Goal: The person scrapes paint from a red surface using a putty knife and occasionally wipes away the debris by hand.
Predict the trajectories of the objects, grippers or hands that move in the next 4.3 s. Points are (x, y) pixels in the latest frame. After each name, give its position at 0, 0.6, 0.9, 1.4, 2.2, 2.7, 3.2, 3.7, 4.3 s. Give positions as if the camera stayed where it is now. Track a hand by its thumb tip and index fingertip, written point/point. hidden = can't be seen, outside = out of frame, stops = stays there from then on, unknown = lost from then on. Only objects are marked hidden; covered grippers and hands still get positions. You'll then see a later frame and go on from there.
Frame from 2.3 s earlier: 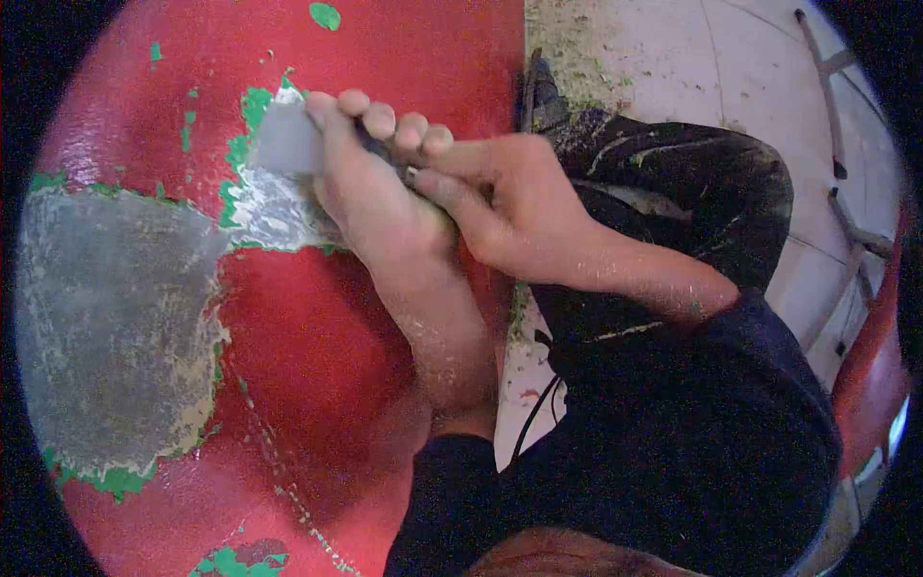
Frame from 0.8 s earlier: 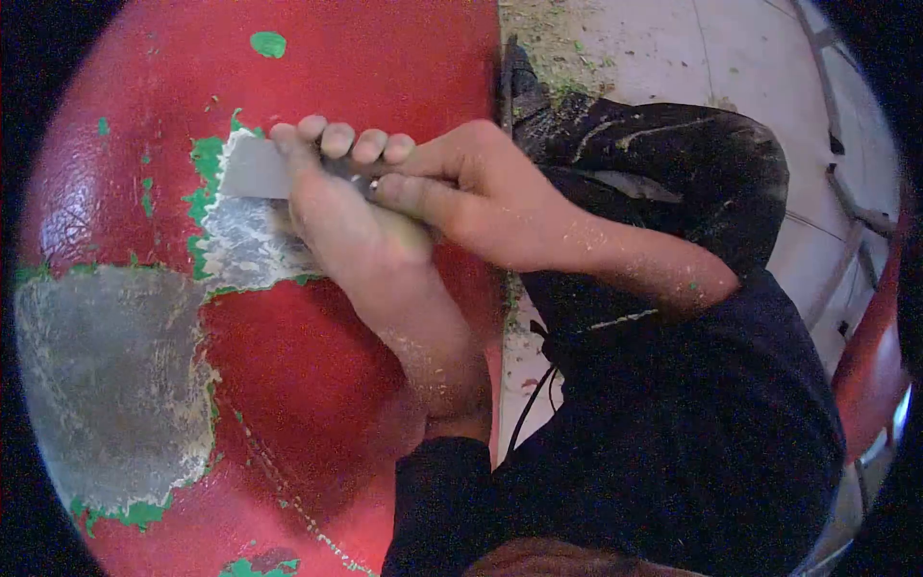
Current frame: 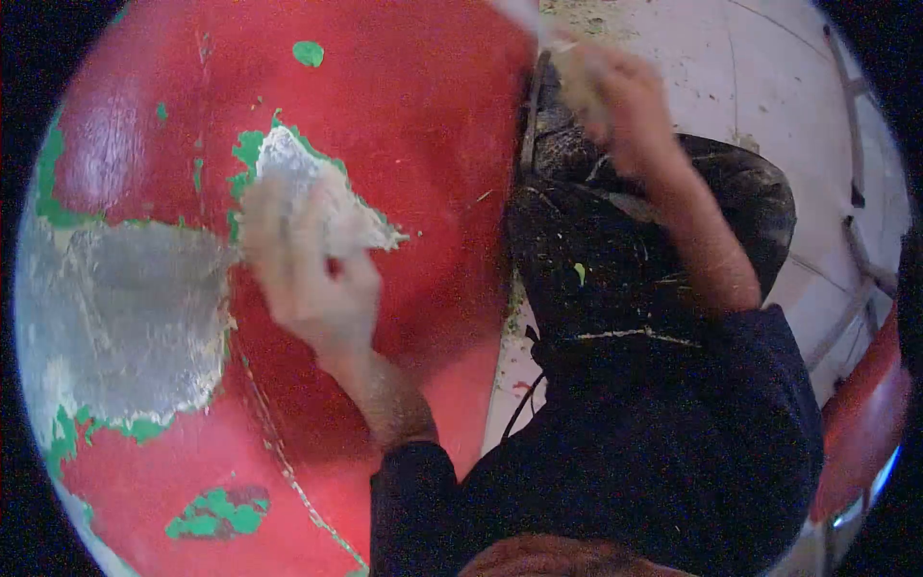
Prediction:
putty knife with wooden handle: (552, 40) (686, 81) (677, 76) (662, 91) (406, 237) (333, 245) (347, 216) (317, 213) (343, 230)
left hand: (352, 209)/(301, 176) (402, 236)/(379, 189) (419, 220)/(401, 173) (176, 284)/(95, 297) (345, 221)/(384, 185) (273, 229)/(308, 205) (280, 190)/(317, 169) (247, 190)/(283, 165) (279, 199)/(306, 186)
right hand: (573, 62)/(550, 44) (694, 81)/(680, 74) (681, 87)/(669, 70) (670, 93)/(657, 86) (441, 250)/(420, 223) (374, 260)/(366, 253) (386, 226)/(379, 225) (355, 232)/(339, 218) (385, 248)/(372, 236)

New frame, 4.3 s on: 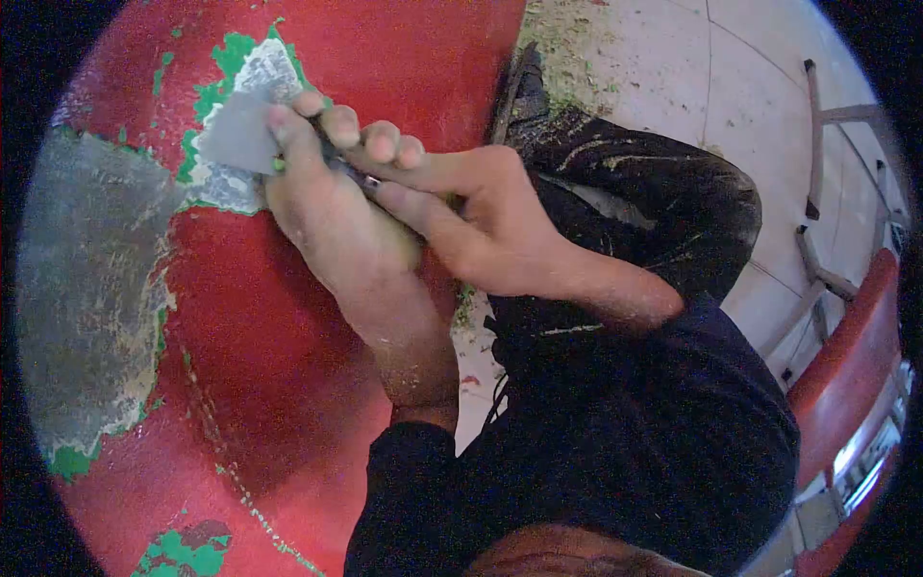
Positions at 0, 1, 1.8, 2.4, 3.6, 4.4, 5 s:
putty knife with wooden handle: (349, 170) (327, 168) (316, 113) (351, 84) (818, 264) hidden (750, 194)
left hand: (264, 117)/(308, 103) (257, 108)/(307, 111) (241, 71)/(294, 76) (280, 23)/(324, 21) (503, 193)/(499, 168) (517, 340)/(518, 332) (436, 241)/(377, 231)
right hand: (404, 201)/(380, 186) (375, 199)/(361, 194) (365, 138)/(357, 171) (407, 112)/(393, 150) (812, 263)/(810, 253) unknown

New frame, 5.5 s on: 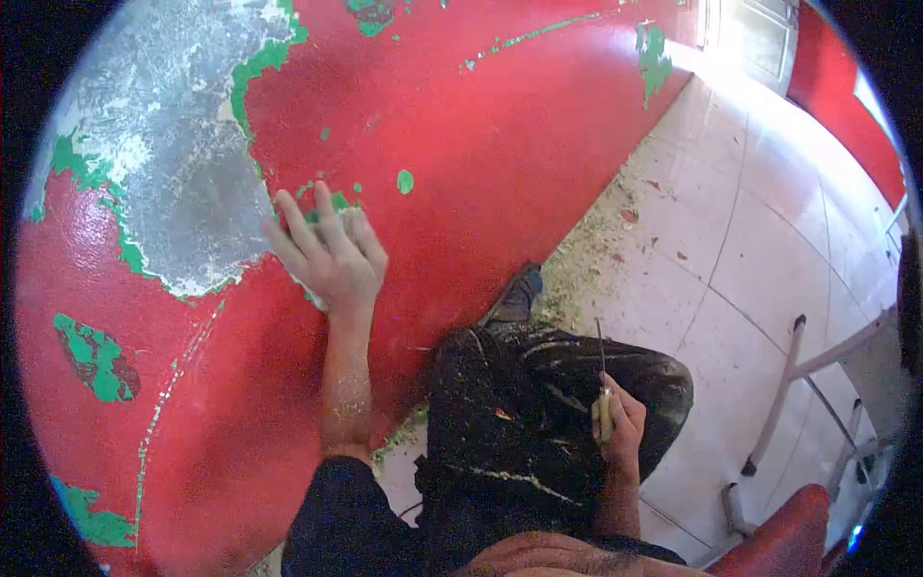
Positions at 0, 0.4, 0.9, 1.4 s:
putty knife with wooden handle: (603, 384) (527, 353) (398, 281) (397, 259)
left hand: (393, 218)/(366, 189) (425, 308)/(492, 295) (378, 241)/(407, 252) (386, 232)/(403, 253)
right hand: (615, 391)/(603, 373) (529, 380)/(529, 342) (403, 320)/(410, 277) (404, 296)/(405, 272)

